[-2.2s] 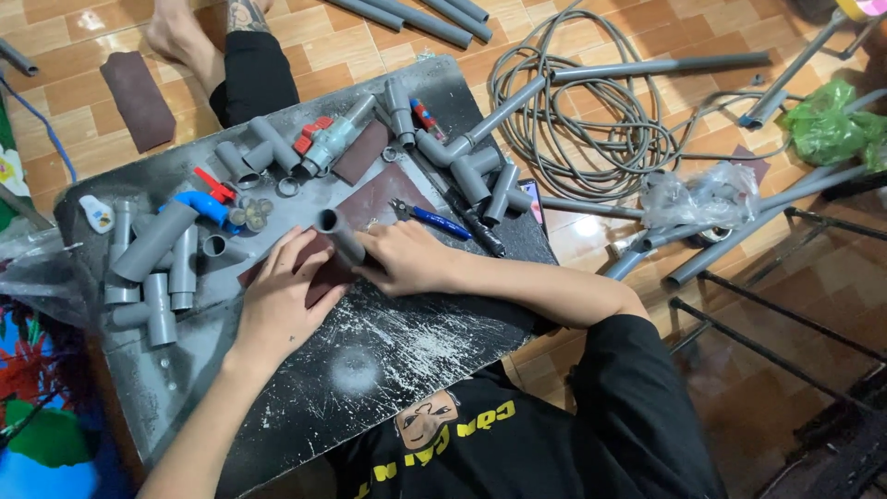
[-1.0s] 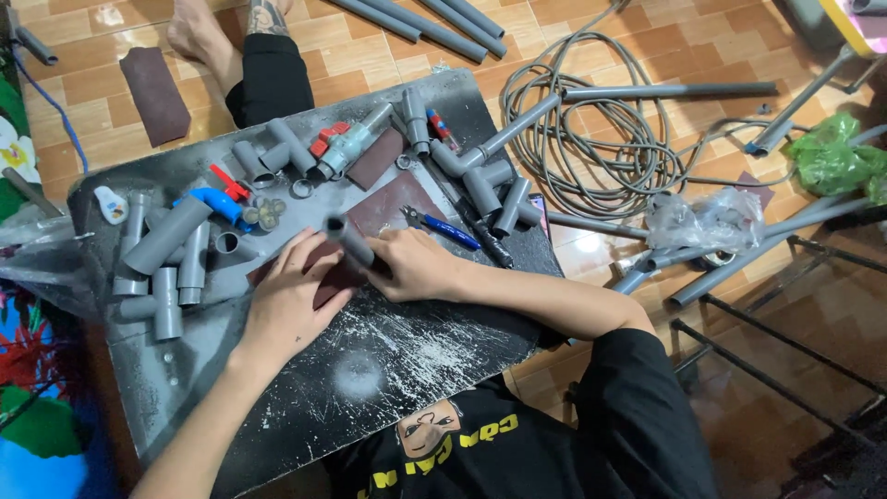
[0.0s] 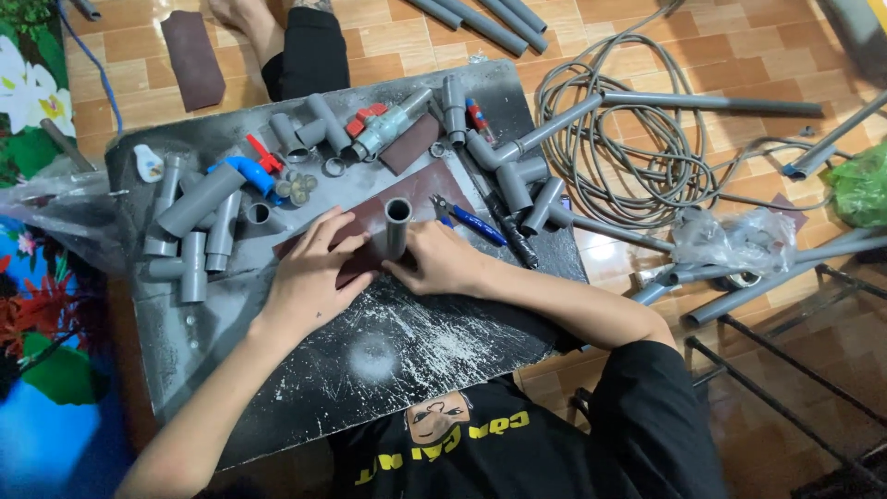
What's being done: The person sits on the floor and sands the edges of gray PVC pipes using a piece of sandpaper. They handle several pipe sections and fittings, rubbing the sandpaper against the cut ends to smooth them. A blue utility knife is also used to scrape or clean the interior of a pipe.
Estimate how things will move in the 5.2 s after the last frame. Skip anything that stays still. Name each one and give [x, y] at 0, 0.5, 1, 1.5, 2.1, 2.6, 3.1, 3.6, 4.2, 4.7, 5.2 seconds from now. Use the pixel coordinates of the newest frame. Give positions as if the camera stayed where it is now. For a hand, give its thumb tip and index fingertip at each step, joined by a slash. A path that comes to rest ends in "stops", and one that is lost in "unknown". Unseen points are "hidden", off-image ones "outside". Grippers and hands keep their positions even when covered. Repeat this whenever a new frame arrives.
straight gray PVC pipe: [396, 230] [403, 229] [402, 221] [403, 218] [415, 224] [403, 218] [405, 221] [406, 221] [417, 225] [401, 219] [426, 223]

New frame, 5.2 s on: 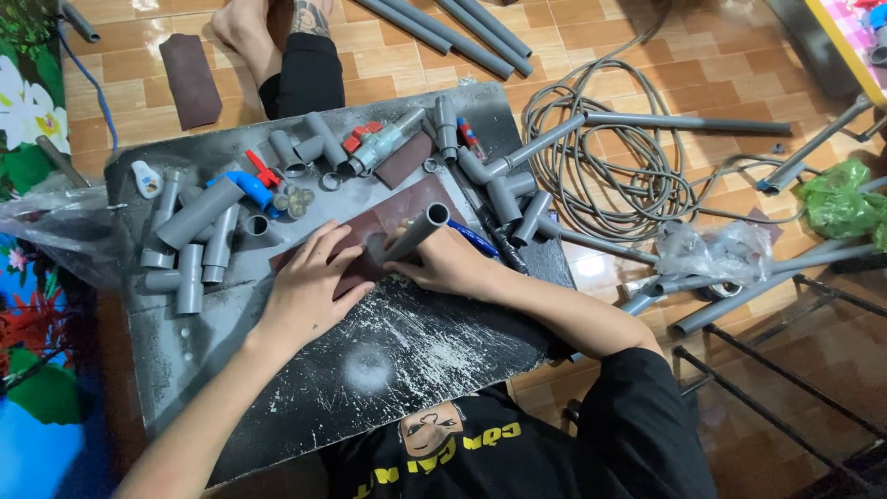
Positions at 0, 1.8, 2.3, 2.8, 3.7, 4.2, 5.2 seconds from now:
straight gray PVC pipe: [417, 233] [393, 220] outside [149, 70] [365, 192] [410, 198] [389, 228]
right hand: [393, 266]/[394, 251] [384, 258]/[398, 251] [175, 47]/[230, 23] [219, 115]/[249, 102] [369, 272]/[346, 240] [390, 257]/[384, 241] [383, 272]/[384, 257]

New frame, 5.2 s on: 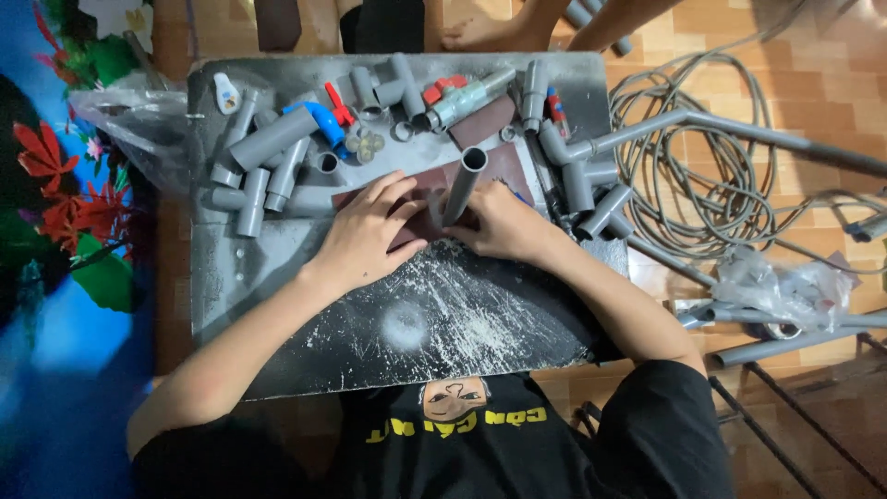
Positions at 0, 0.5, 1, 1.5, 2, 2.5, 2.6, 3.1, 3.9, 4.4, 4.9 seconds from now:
straight gray PVC pipe: [462, 187] [458, 169] [448, 137] [456, 136] [451, 130] [450, 129] [448, 131] [446, 134] [440, 134] [433, 136] [426, 147]
left hand: [425, 240]/[422, 200] [427, 238]/[419, 198] [408, 195]/[411, 190] [405, 205]/[412, 198] [423, 225]/[418, 198] [428, 239]/[424, 194] [431, 237]/[422, 195] [427, 233]/[422, 195] [426, 231]/[424, 201] [427, 229]/[427, 199] [421, 237]/[422, 205]
right hand: [445, 230]/[450, 216] [443, 230]/[453, 212] [445, 228]/[464, 208] [448, 224]/[464, 207] [448, 220]/[460, 198] [451, 218]/[460, 194] [451, 221]/[460, 194] [451, 222]/[459, 192] [449, 222]/[455, 180] [447, 227]/[451, 176] [455, 233]/[459, 193]

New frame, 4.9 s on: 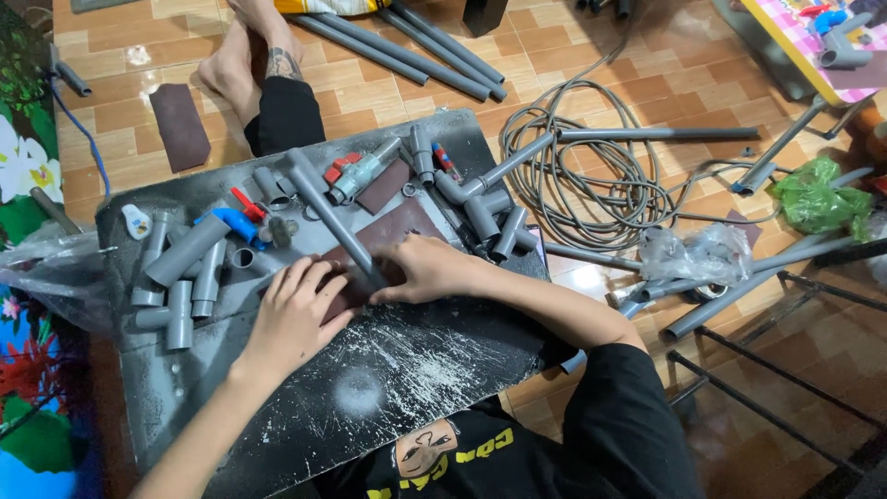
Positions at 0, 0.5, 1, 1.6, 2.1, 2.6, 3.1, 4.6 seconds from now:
straight gray PVC pipe: [337, 226] [340, 241] [340, 241] [380, 209] [368, 256] [364, 215] hidden [404, 210]
left hand: [349, 309]/[341, 280] [208, 343]/[233, 325] [317, 318]/[313, 302] [342, 316]/[322, 291] [344, 316]/[324, 290] [345, 312]/[330, 280] [358, 311]/[343, 278] [340, 319]/[326, 286]
right hand: [377, 297]/[373, 260] [504, 295]/[510, 283] [382, 308]/[387, 291] [369, 269]/[352, 208] [351, 304]/[353, 298] [355, 286]/[368, 282] [199, 77]/[205, 89] [356, 269]/[344, 252]

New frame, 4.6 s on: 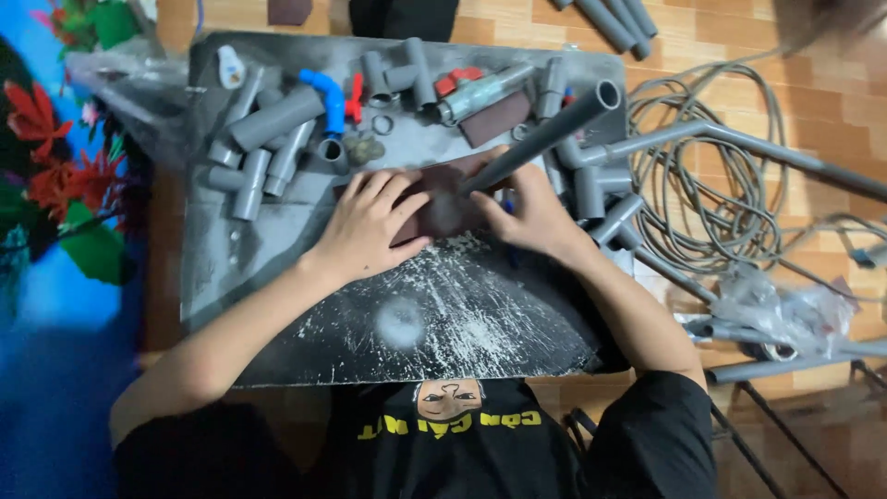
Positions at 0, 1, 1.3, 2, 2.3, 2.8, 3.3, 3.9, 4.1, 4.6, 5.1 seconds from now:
straight gray PVC pipe: [538, 140] [511, 141] [473, 180] [477, 175] [460, 196] [474, 205] [504, 183] [478, 207] [477, 207] [480, 207] [503, 160]
right hand: [473, 190]/[467, 166] [477, 207]/[473, 183] [474, 211]/[471, 197] [462, 223]/[475, 215] [452, 231]/[459, 218] [451, 229]/[454, 220] [455, 228]/[455, 217] [451, 227]/[458, 223] [452, 226]/[458, 222] [455, 219]/[468, 221] [468, 212]/[479, 210]

